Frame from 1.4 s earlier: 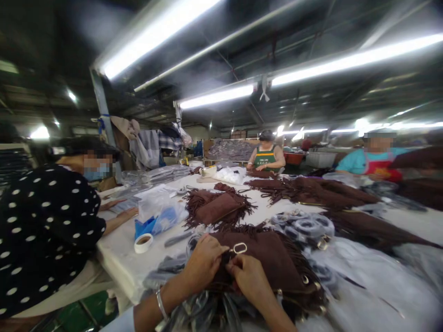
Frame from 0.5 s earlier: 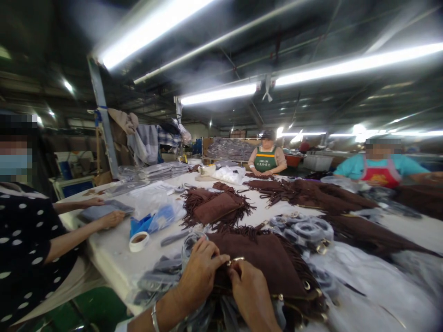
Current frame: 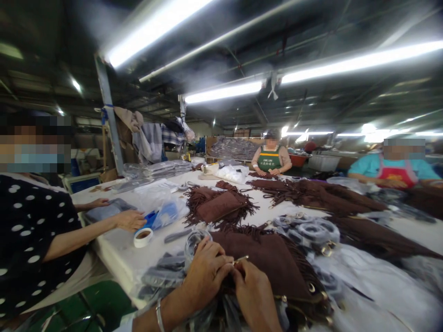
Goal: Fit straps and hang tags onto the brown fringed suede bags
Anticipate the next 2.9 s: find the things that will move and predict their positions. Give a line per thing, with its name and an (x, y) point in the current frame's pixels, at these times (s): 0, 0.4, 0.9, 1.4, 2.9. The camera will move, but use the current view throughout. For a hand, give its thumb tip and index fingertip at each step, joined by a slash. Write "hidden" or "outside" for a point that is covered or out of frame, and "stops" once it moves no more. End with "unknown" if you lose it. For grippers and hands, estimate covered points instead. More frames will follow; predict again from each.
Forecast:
left hand: (230, 265)/(237, 264) (231, 263)/(232, 268) (235, 269)/(238, 272) (230, 270)/(234, 272) (230, 273)/(233, 278)
right hand: (238, 270)/(232, 273) (237, 273)/(232, 274) (237, 282)/(236, 287) (238, 275)/(239, 279) (235, 275)/(242, 275)

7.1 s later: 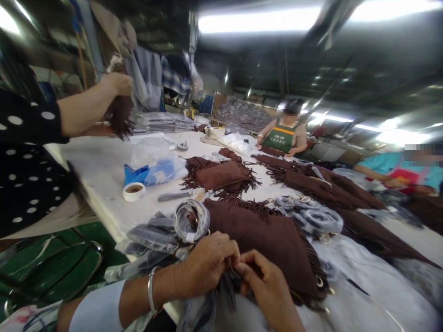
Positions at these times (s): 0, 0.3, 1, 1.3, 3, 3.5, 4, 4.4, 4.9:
brown fringed suede bag: (262, 242) (261, 240) (260, 239) (259, 240) (260, 257) (260, 257) (264, 247) (274, 248) (281, 251)
coiled plastic-wrapped strap: (191, 220) (191, 220) (191, 220) (191, 220) outside outside (248, 321) (256, 283) (252, 278)
left hand: (225, 263)/(234, 269) (225, 264)/(235, 271) (225, 263)/(226, 273) (226, 263)/(225, 273) (177, 329)/(172, 328) (227, 304)/(219, 308) (238, 245)/(237, 243) (236, 237)/(239, 239) (239, 239)/(241, 242)

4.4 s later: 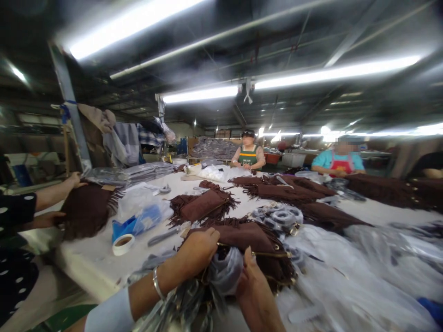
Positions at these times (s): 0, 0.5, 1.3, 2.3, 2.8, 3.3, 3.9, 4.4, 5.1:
brown fringed suede bag: (237, 242) (239, 241) (234, 240) (232, 240) (226, 243) (225, 246) (231, 248) (231, 248) (226, 247)
left hand: (213, 245)/(215, 246) (214, 245)/(216, 247) (217, 252)/(223, 249) (222, 256)/(226, 255) (249, 255)/(267, 255) (249, 260)/(266, 255) outside/(280, 331) outside/(273, 331) (177, 274)/(183, 279)
right hand: (245, 252)/(231, 247) (240, 263)/(245, 256) (241, 251)/(241, 253) (267, 270)/(266, 271) (264, 268)/(264, 272) (196, 293)/(196, 299) outside outside/(277, 323) (196, 259)/(196, 269)

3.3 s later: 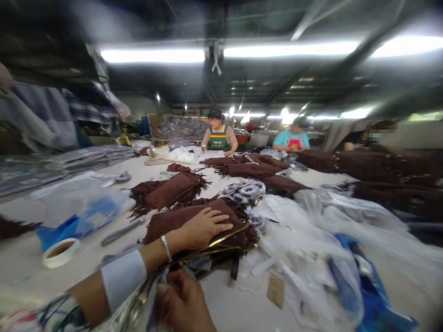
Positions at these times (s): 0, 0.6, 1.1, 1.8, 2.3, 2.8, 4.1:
left hand: (219, 236)/(235, 229) (246, 294)/(247, 286) (239, 300)/(241, 290) (139, 269)/(149, 272) (140, 278)/(141, 279) (133, 283)/(141, 276) (140, 290)/(143, 283)
right hand: (162, 284)/(164, 288) (282, 299)/(277, 285) (248, 296)/(244, 281) (161, 249)/(162, 259) (163, 252)/(157, 262) (166, 253)/(155, 263) (155, 256)/(149, 267)

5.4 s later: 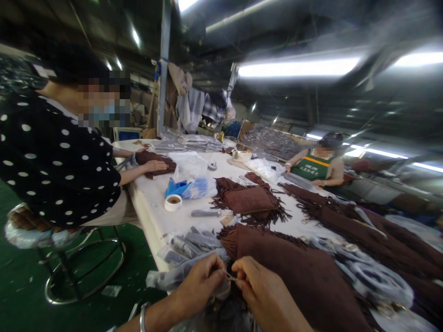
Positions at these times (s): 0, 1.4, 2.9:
brown fringed suede bag: (293, 276) (301, 284) (300, 284)
left hand: (225, 272)/(224, 277) (223, 256)/(225, 267) (230, 268)/(228, 273)
right hand: (245, 282)/(235, 278) (237, 275)/(232, 278) (240, 270)/(234, 277)

